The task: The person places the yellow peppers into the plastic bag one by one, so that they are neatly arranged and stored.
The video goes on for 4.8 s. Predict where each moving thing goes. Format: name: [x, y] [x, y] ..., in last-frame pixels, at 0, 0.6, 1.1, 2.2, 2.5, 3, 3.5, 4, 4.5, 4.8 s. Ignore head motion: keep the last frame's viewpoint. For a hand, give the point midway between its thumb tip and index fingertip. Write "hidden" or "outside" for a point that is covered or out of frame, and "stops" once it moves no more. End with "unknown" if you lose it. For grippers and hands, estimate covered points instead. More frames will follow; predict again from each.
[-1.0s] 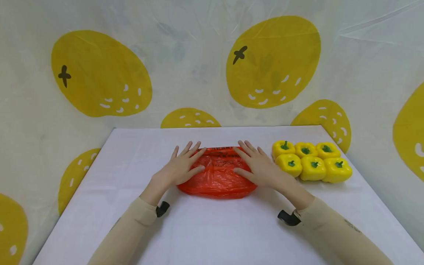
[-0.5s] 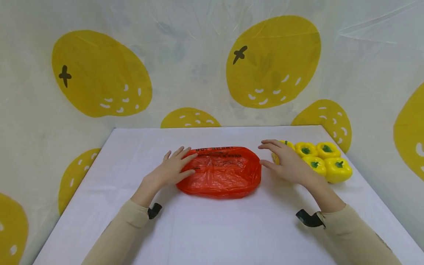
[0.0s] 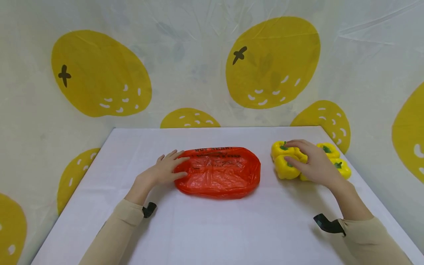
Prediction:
yellow bell pepper: [343, 169] [343, 169] [343, 169] [337, 171] [338, 171] [341, 171] [344, 164] [339, 154] [323, 142] [303, 141]
right hand: [290, 153] [322, 150] [339, 159] [344, 171] [343, 171] [348, 170] [353, 162] [350, 153] [333, 141] [313, 139]

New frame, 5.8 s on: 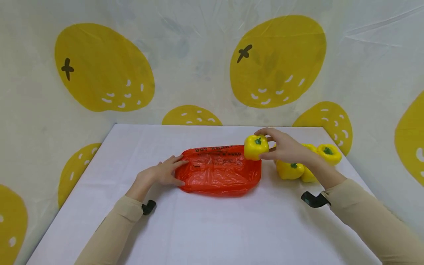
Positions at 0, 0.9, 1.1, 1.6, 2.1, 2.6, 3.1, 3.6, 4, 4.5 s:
yellow bell pepper: [256, 147] [227, 154] [220, 155] [206, 156] [201, 156] stops
right hand: [261, 145] [231, 153] [224, 155] [209, 156] [203, 155] [207, 154] [217, 157] [233, 159] [253, 151] [280, 142]

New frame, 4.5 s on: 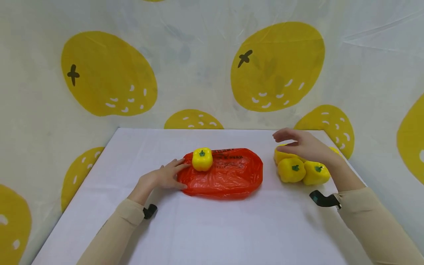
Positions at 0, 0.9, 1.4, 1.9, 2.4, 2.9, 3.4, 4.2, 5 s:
yellow bell pepper: [335, 152] [335, 152] [335, 152] [335, 152] [330, 157] [331, 159] [332, 159] [337, 155] [334, 142]
right hand: [281, 144] [318, 141] [331, 144] [335, 149] [334, 156] [337, 159] [337, 160] [347, 152] [340, 140]

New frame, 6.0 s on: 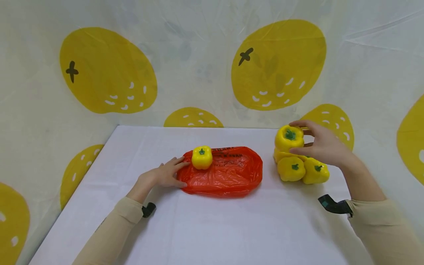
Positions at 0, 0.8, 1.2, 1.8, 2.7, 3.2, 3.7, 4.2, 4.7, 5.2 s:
yellow bell pepper: [290, 139] [263, 150] [251, 157] [230, 164] [211, 174] [205, 175] [203, 175] [200, 174] stops
right hand: [295, 139] [267, 151] [255, 157] [234, 164] [215, 173] [210, 175] [207, 176] [206, 174] [210, 174] [220, 173]

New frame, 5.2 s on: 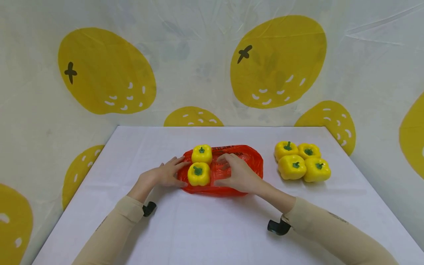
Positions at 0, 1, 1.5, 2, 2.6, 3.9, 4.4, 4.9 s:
right hand: [220, 173] [251, 167] [277, 156] [304, 147] [316, 147] [322, 161] [325, 161] [323, 169]

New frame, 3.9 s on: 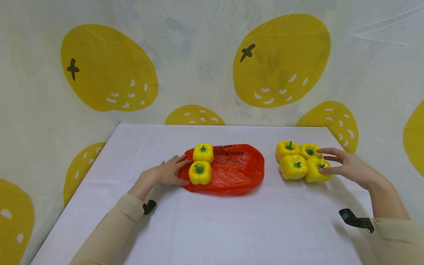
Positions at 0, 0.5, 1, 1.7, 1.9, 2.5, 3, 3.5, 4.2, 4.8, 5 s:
yellow bell pepper: [318, 170] [318, 170] [319, 171] [319, 171] [321, 169] [323, 154] [306, 146] [284, 143] [264, 140] [249, 145] [241, 149]
right hand: [324, 161] [327, 162] [325, 170] [327, 170] [330, 168] [332, 153] [314, 144] [291, 142] [269, 139] [253, 145] [245, 149]

